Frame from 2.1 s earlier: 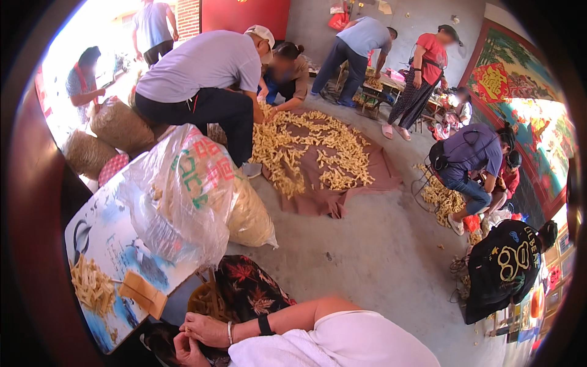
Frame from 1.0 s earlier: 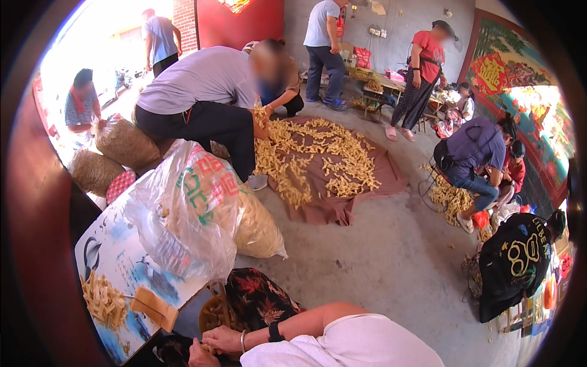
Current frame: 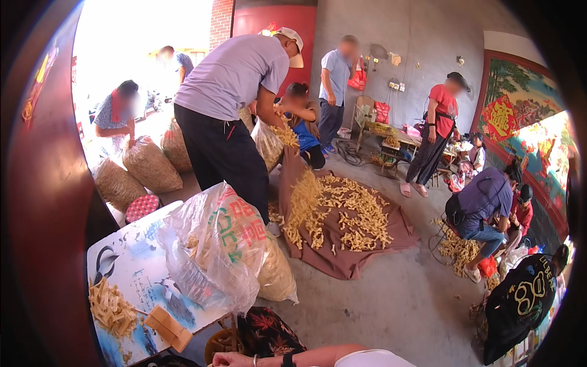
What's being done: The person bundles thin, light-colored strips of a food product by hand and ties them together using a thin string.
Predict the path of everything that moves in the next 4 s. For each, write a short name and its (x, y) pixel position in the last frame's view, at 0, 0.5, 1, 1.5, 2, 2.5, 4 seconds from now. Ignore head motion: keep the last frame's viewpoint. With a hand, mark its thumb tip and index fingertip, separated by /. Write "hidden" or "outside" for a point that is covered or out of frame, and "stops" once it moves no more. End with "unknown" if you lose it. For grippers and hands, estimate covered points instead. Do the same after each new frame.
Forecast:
long pale tofu skin strip: outside (202, 359) (217, 366) (214, 359) (211, 356) (171, 328) outside
left hand: outside (211, 364)/(209, 359) outside outside outside (164, 337)/(166, 339) outside
right hand: outside (217, 366)/(217, 364) (208, 358)/(214, 360) (212, 364)/(214, 363) (211, 366)/(212, 365) (172, 316)/(177, 321) outside

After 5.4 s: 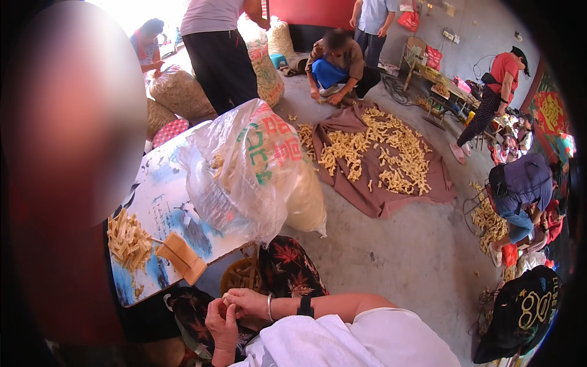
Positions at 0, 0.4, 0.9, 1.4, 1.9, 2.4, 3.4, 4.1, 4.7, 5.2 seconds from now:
long pale tofu skin strip: (227, 301) (219, 299) (224, 293) (229, 295) (192, 264) (175, 261) hidden hidden hidden (218, 309)
left hand: (227, 304)/(224, 302) (206, 300)/(207, 299) (234, 304)/(234, 300) (224, 308)/(228, 309) (186, 274)/(186, 274) (172, 255)/(174, 256) (228, 310)/(223, 298) (228, 306)/(230, 303) (226, 298)/(222, 291) (216, 306)/(216, 302)
right hand: (224, 296)/(223, 302) (233, 300)/(235, 304) (225, 295)/(224, 292) (229, 296)/(229, 295) (194, 252)/(197, 256) (192, 239)/(196, 236) (223, 312)/(221, 310) (223, 302)/(226, 301) (220, 294)/(223, 293) (220, 305)/(220, 310)

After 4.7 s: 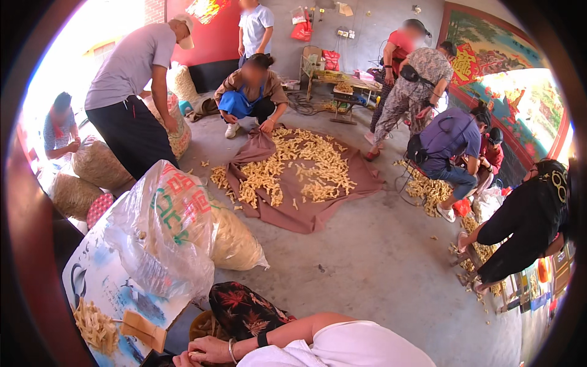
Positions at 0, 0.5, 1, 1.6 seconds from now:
left hand: (197, 355)/(191, 351) (192, 365)/(192, 362) (194, 365)/(187, 359) (179, 362)/(181, 362)
right hand: (191, 354)/(194, 352) (196, 363)/outside (193, 360)/(194, 361) (200, 364)/(202, 357)

